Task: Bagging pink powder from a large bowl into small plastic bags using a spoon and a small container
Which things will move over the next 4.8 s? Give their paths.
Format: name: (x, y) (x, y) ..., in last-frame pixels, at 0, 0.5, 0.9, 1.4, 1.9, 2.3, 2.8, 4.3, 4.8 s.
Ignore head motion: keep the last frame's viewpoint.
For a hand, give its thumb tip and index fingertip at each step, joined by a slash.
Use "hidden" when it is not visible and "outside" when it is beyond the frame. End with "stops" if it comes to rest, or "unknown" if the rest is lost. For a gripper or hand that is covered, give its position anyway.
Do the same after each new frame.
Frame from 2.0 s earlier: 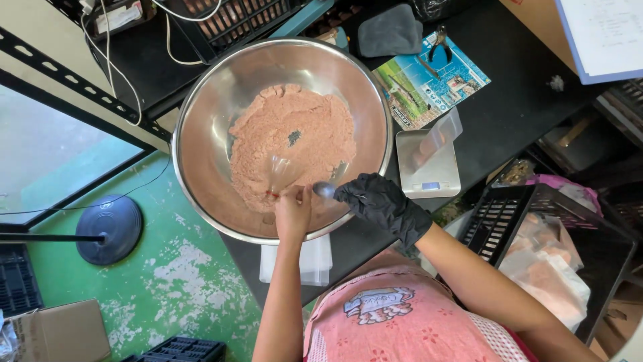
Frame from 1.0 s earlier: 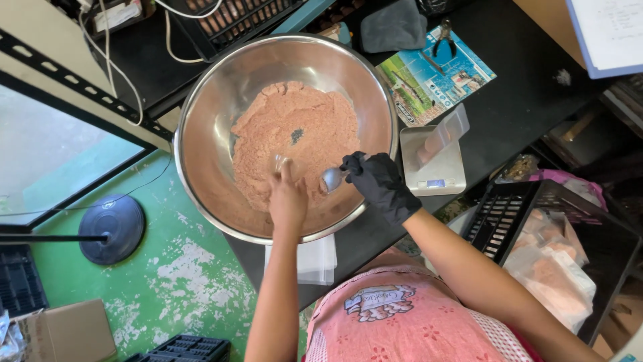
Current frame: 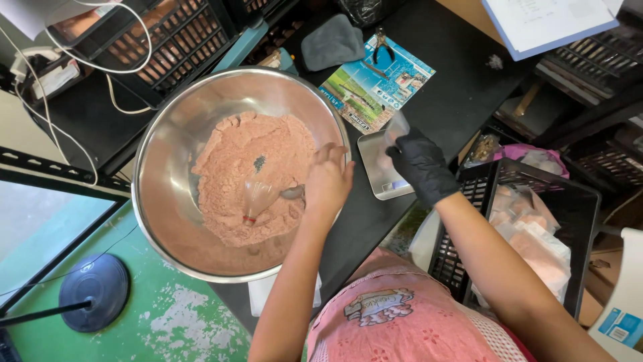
small translucent zip bag: (396, 139) (382, 192) (358, 210) (356, 213) (397, 208) (495, 239) hidden hidden hidden
small translucent zip bag: hidden hidden hidden hidden hidden hidden hidden (230, 284) (232, 211)
left hand: (352, 163)/(346, 151) (368, 173)/(375, 177) (343, 186)/(350, 194) (343, 185)/(353, 196) (384, 178)/(390, 193) (495, 196)/(496, 212) (441, 201)/(447, 193) (273, 277)/(269, 277) (265, 228)/(271, 223)
right hand: (386, 148)/(398, 140) (387, 164)/(375, 156) (340, 172)/(337, 171) (353, 183)/(379, 177) (426, 188)/(448, 193) (533, 229)/(564, 252) (469, 213)/(475, 201) (249, 271)/(270, 279) (271, 208)/(278, 203)

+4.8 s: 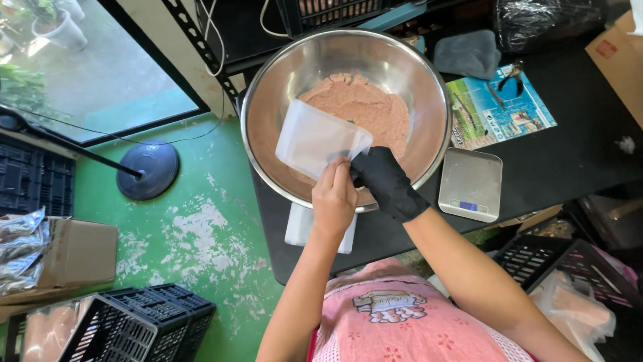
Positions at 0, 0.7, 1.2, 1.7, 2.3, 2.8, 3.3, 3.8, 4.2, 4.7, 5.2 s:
metal spoon: (374, 172) (374, 172) (374, 172) (374, 172) (374, 172) (374, 172) (374, 172) (390, 159) (380, 144) (366, 125) (373, 108)
clear plastic bottle-top funnel: hidden hidden hidden hidden hidden (334, 138) (328, 105) (308, 136) (302, 138) (302, 138) (338, 132)
small translucent zip bag: (320, 143) (348, 141) (352, 134) (347, 138) (324, 147) (294, 147) (323, 151) (309, 164) (306, 165) (305, 164) (331, 161)
left hand: (343, 168)/(350, 166) (366, 177)/(358, 145) (317, 142)/(312, 133) (320, 143)/(316, 143) (356, 169)/(345, 118) (311, 151)/(282, 137) (346, 159)/(305, 128) (333, 165)/(290, 142) (329, 165)/(289, 147) (327, 162)/(286, 147) (349, 168)/(314, 139)
right hand: (347, 160)/(353, 160) (367, 152)/(371, 151) (384, 140)/(369, 146) (375, 142)/(356, 143) (346, 147)/(341, 141) (346, 145)/(344, 139) (347, 112)/(346, 96) (392, 169)/(395, 167) (388, 132)/(391, 130) (365, 130)/(366, 128) (383, 111)/(382, 102)

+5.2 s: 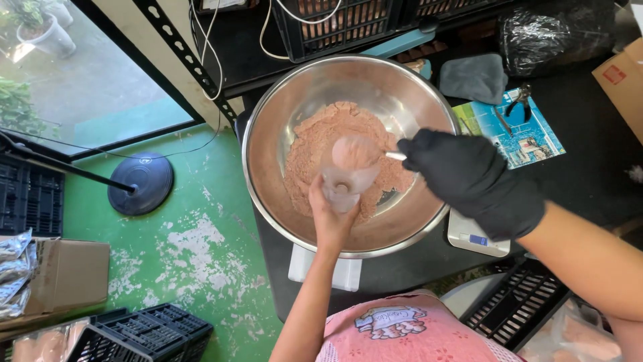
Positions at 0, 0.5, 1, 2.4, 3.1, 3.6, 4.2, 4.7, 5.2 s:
metal spoon: (392, 156) (408, 124) (355, 155) (385, 147) (610, 255) outside (486, 193) (371, 195) (384, 198)
clear plastic bottle-top funnel: (349, 168) (325, 174) (308, 169) (351, 165) (553, 175) (585, 169) (368, 176) (314, 192) (329, 185)
small translucent zip bag: (341, 196) (326, 197) (311, 192) (347, 185) (510, 191) stops
left hand: (360, 203)/(322, 173) (343, 202)/(310, 174) (328, 197)/(295, 173) (358, 192)/(335, 157) (523, 206)/(521, 172) (535, 202)/(523, 189) (373, 195)/(353, 192) (330, 204)/(307, 201) (341, 201)/(315, 189)
right hand: (401, 156)/(399, 146) (412, 131)/(417, 138) (356, 160)/(355, 157) (417, 159)/(397, 146) (624, 283)/(636, 265) (642, 290)/outside (515, 182)/(488, 187) (369, 185)/(372, 193) (393, 182)/(389, 188)

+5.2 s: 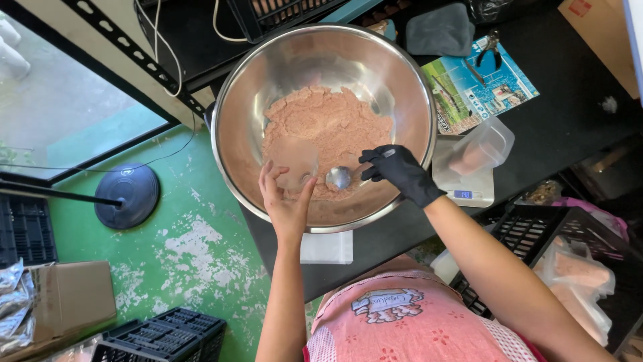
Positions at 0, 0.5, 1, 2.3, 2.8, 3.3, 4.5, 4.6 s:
metal spoon: (359, 170) (545, 133) (581, 150) (370, 183) (371, 155) stops
clear plastic bottle-top funnel: (294, 165) (391, 144) (531, 120) (325, 173) (335, 162) stops
small translucent zip bag: (480, 149) (480, 149) (480, 149) (480, 149) (471, 169) (441, 193) (379, 190) (376, 188)
left hand: (314, 179)/(286, 172) (408, 163)/(365, 119) (526, 157)/(519, 90) (344, 197)/(311, 156) (447, 185)/(430, 132) (416, 167)/(424, 176) (363, 162)/(371, 177) (357, 164)/(364, 178)
right hand: (366, 153)/(363, 159) (596, 128)/(570, 128) (585, 184)/(607, 168) (386, 153)/(397, 142) (476, 166)/(479, 162) (469, 149)/(451, 143) (389, 164)/(412, 180) (384, 174)/(412, 181)

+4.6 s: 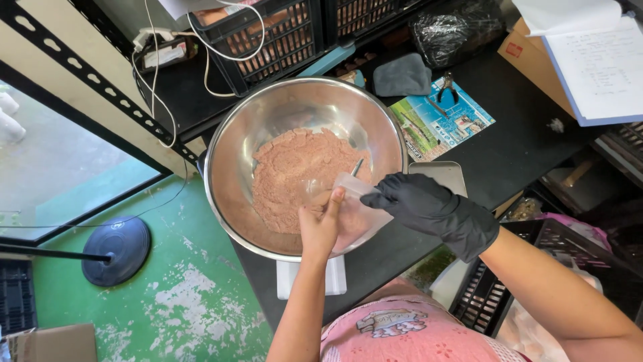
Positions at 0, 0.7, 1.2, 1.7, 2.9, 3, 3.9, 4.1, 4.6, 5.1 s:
small translucent zip bag: (357, 212) (502, 242) (633, 288) hidden hidden hidden hidden hidden hidden hidden
small translucent zip bag: hidden hidden hidden hidden (316, 273) (317, 272) (291, 221) (318, 200) (348, 172) (349, 179)
left hand: (339, 192)/(346, 205) (482, 215)/(483, 226) (577, 274)/(601, 265) (337, 242)/(336, 231) (341, 274)/(336, 272) (331, 275)/(331, 274) (312, 236)/(319, 237) (320, 218)/(328, 215) (343, 188)/(339, 190) (311, 188)/(303, 182)
right hand: (363, 199)/(388, 203) (534, 268)/(531, 258) (558, 287)/(569, 287) (347, 241)/(348, 234) (368, 263)/(353, 259) (361, 247)/(348, 258) (317, 221)/(320, 229) (325, 202)/(331, 205) (344, 194)/(352, 182) (374, 192)/(368, 186)

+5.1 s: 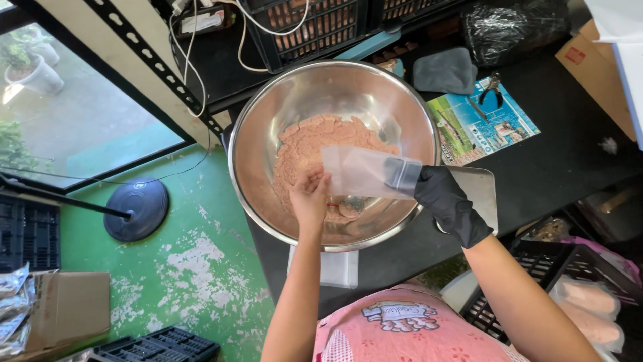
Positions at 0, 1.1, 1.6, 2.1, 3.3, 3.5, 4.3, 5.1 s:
metal spoon: (371, 182) (371, 182) (371, 182) (371, 182) (338, 177) (351, 168) (350, 149) (337, 163)
clear plastic bottle-top funnel: (338, 183) (338, 183) (338, 183) (338, 134) (290, 184) (289, 186) (334, 175) (302, 185)
small translucent zip bag: (370, 172) (362, 179) (304, 188) (323, 189) (298, 207) (296, 208) (333, 202) (308, 208)
left hand: (329, 176)/(322, 169) (326, 186)/(308, 172) (309, 187)/(297, 177) (343, 203)/(300, 167) (321, 201)/(272, 193) (321, 202)/(271, 192) (350, 202)/(312, 180) (326, 207)/(285, 192)
right hand: (395, 190)/(389, 182) (379, 178)/(375, 170) (337, 174)/(341, 153) (354, 148)/(344, 145) (342, 181)/(342, 177) (354, 173)/(353, 169) (381, 166)/(363, 146) (345, 167)/(344, 166)

